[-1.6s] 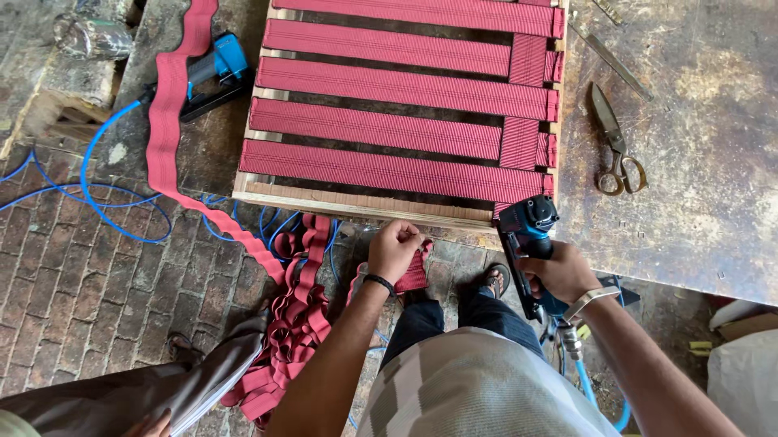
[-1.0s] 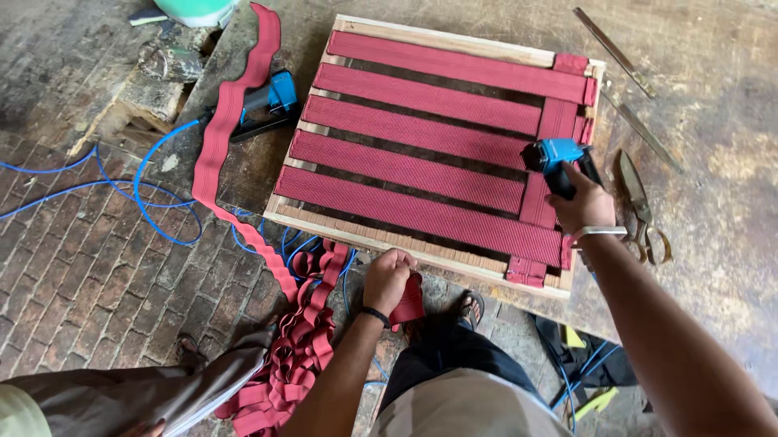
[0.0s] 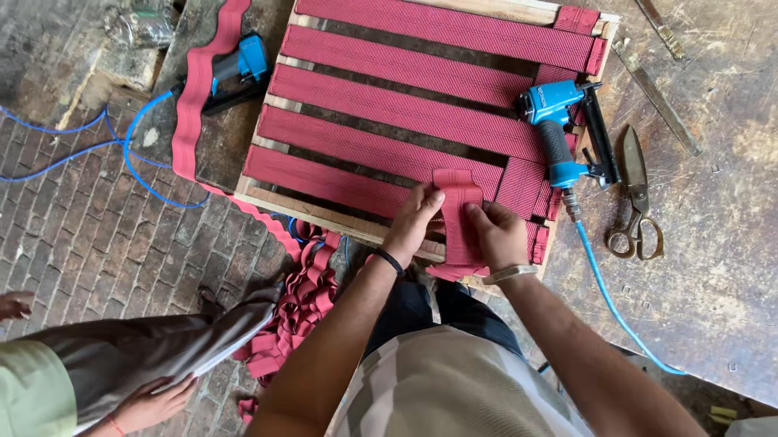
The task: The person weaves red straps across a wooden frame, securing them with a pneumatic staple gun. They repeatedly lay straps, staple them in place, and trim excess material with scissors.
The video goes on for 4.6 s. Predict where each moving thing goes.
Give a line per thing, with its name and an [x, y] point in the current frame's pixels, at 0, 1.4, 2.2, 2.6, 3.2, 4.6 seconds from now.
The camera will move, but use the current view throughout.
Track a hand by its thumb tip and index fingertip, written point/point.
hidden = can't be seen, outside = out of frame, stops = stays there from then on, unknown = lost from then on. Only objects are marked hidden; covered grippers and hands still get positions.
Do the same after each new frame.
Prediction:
red webbing strap: [459, 225] [438, 230] [440, 166] [439, 182] [449, 101] [462, 97]
left hand: [436, 196]/[442, 190] [448, 162]/[439, 166] [471, 43]/[469, 36] [449, 68]/[463, 72] [462, 6]/[469, 10] outside
right hand: [470, 209]/[466, 209] [449, 186]/[458, 197] [423, 106]/[452, 75] [419, 97]/[454, 97] [443, 108]/[451, 82] outside

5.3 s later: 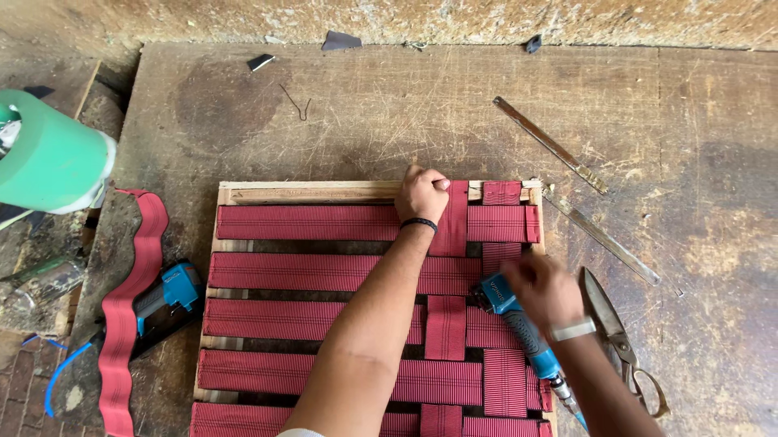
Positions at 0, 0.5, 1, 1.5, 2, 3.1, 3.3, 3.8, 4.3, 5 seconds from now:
blue pneumatic staple gun: [518, 318] [546, 285] [496, 192] [491, 194] [471, 199] [503, 215] [527, 236] [559, 297] [535, 322] [535, 322]
red webbing strap: [445, 325] [451, 320] [458, 315] [468, 314] [470, 320] [467, 323] [467, 323] [467, 323] [467, 323] [453, 336]
left hand: [443, 179]/[442, 185] [450, 181]/[445, 178] [450, 176]/[444, 175] [456, 183]/[424, 156] [455, 209]/[400, 178] [460, 224]/[400, 183] [459, 239]/[404, 187] [445, 327]/[419, 286] [449, 422]/[432, 383] [459, 397]/[480, 414]
right hand: [507, 269]/[522, 273] [532, 305]/[555, 271] [481, 207]/[486, 210] [474, 208]/[479, 214] [462, 217]/[466, 219] [494, 226]/[501, 233] [509, 240]/[518, 238] [532, 317]/[545, 271] outside outside

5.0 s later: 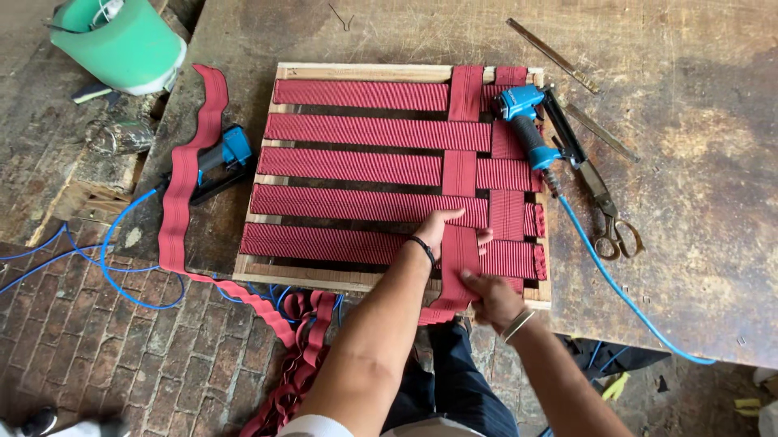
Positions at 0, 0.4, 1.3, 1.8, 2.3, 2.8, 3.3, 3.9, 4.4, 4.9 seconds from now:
blue pneumatic staple gun: [530, 121] [530, 121] [530, 121] [530, 121] [530, 121] [530, 121] [530, 121] [524, 146] [481, 335] [465, 336]
red webbing strap: [459, 200] [457, 193] [465, 206] [460, 224] [450, 218] [457, 219] [461, 190] [464, 217] [467, 258] [473, 262]
left hand: [464, 207]/[481, 226] [465, 213]/[466, 218] [467, 274]/[474, 289] [455, 319]/[462, 338] [441, 311]/[449, 330] [446, 304]/[446, 305] [456, 306]/[454, 307] [455, 316]/[454, 314] [454, 318]/[451, 312] [460, 323]/[459, 318]
right hand: [467, 274]/[464, 288] [474, 310]/[491, 266] [477, 243]/[483, 194] [461, 295]/[480, 210] [460, 302]/[472, 215] [450, 297]/[465, 221] [438, 231]/[452, 187] [512, 170]/[542, 143] [473, 350]/[478, 361] [459, 348]/[464, 356]

